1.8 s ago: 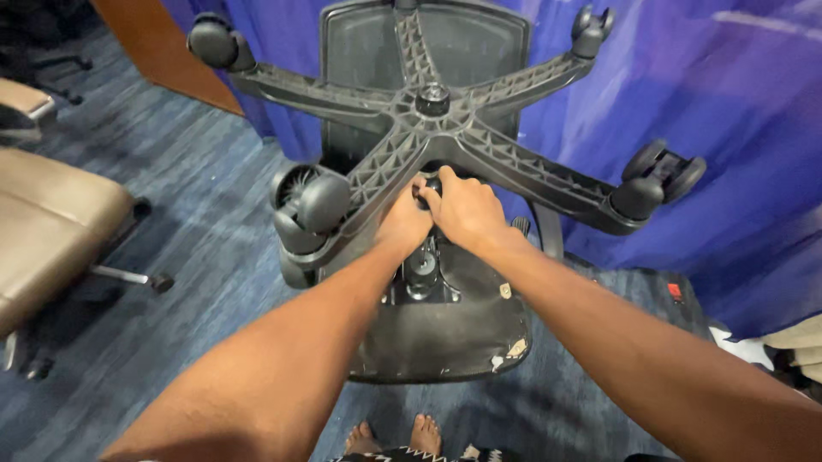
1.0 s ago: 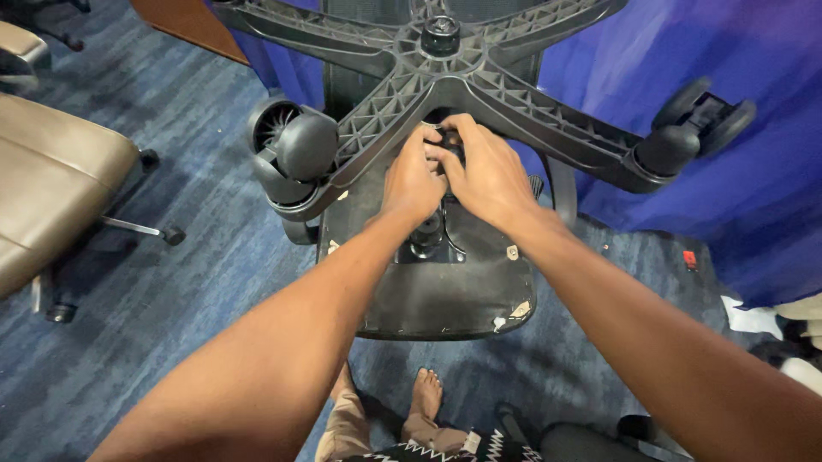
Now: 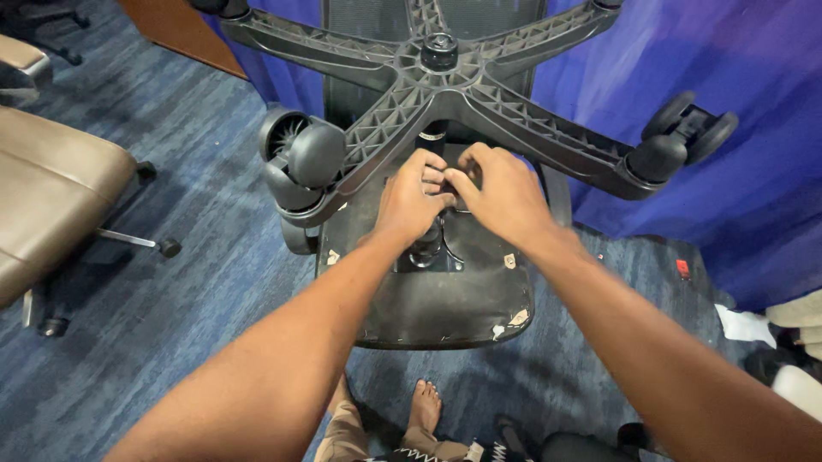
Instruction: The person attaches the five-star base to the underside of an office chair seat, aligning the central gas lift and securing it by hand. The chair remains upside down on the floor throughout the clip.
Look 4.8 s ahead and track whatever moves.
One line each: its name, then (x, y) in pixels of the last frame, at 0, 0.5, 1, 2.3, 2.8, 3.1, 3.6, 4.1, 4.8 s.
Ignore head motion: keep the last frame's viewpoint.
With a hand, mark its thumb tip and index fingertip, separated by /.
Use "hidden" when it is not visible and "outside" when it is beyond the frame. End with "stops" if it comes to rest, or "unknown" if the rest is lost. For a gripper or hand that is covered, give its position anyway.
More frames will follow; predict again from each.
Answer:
black-handled screwdriver: (460, 187) (452, 204) (454, 211) (448, 205) (451, 198) (442, 201) (444, 206) (446, 202) (436, 201)
left hand: (450, 204)/(438, 174) (449, 225)/(436, 203) (451, 233)/(445, 204) (451, 220)/(439, 176) (449, 213)/(434, 177) (442, 216)/(434, 192) (460, 223)/(436, 196) (447, 222)/(451, 190) (435, 217)/(429, 195)
right hand: (450, 176)/(465, 163) (433, 208)/(451, 195) (438, 221)/(455, 198) (449, 199)/(444, 190) (444, 208)/(440, 190) (432, 209)/(458, 200) (438, 198)/(475, 197) (433, 206)/(447, 188) (427, 209)/(453, 195)

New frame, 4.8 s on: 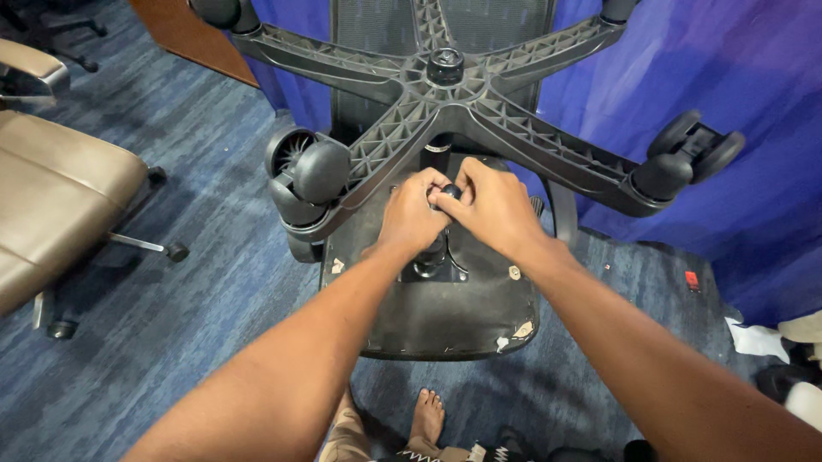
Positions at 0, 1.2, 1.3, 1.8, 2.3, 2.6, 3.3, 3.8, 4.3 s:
black-handled screwdriver: (448, 195) (447, 192) (447, 193) (448, 199) (457, 195) (467, 194) (452, 199) (461, 197) (466, 200)
left hand: (446, 212)/(440, 190) (451, 218)/(442, 174) (450, 225)/(434, 197) (459, 225)/(442, 198) (455, 224)/(446, 199) (462, 220)/(465, 192) (457, 225)/(447, 198) (462, 226)/(454, 198) (467, 229)/(455, 197)
right hand: (440, 202)/(465, 189) (437, 200)/(445, 181) (434, 200)/(458, 187) (442, 187)/(471, 194) (445, 194)/(478, 194) (456, 202)/(461, 184) (460, 201)/(478, 190) (464, 206)/(466, 187) (462, 203)/(470, 191)

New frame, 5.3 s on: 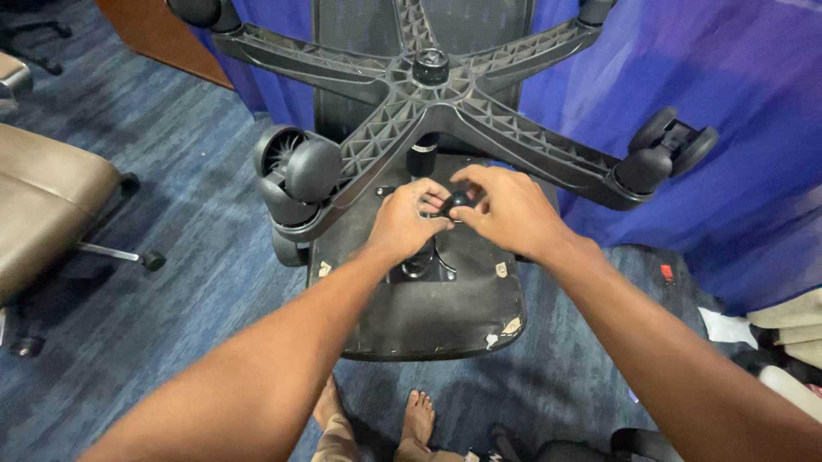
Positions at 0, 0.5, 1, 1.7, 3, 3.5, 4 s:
left hand: (455, 230)/(447, 203) (463, 231)/(456, 196) (463, 219)/(450, 188) (465, 229)/(463, 196) (460, 227)/(456, 199) (461, 237)/(461, 203) (468, 238)/(462, 209)
right hand: (458, 212)/(463, 193) (451, 204)/(467, 192) (460, 198)/(477, 185) (463, 214)/(467, 192) (453, 212)/(483, 210) (458, 218)/(473, 198) (457, 213)/(474, 206)

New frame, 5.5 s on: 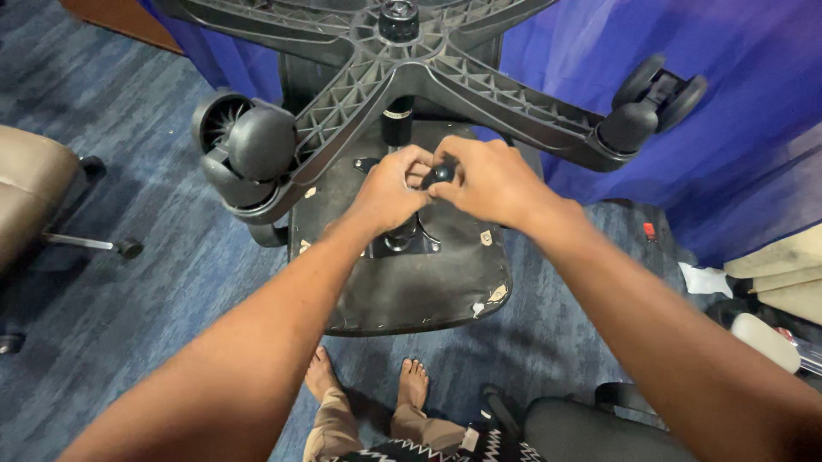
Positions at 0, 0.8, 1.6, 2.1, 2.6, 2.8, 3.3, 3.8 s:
black-handled screwdriver: (439, 175) (433, 181) (442, 179) (451, 178) (452, 169) (457, 167) (454, 172) (453, 176)
left hand: (442, 198)/(441, 168) (437, 206)/(430, 175) (453, 200)/(443, 170) (459, 200)/(447, 171) (439, 190)/(448, 161) (447, 193)/(456, 157) (456, 195)/(443, 159) (459, 202)/(447, 167)
right hand: (434, 186)/(449, 165) (432, 187)/(449, 167) (449, 173)/(480, 174) (438, 185)/(466, 169) (443, 175)/(466, 151) (443, 174)/(455, 160) (448, 178)/(462, 165) (444, 181)/(469, 172)

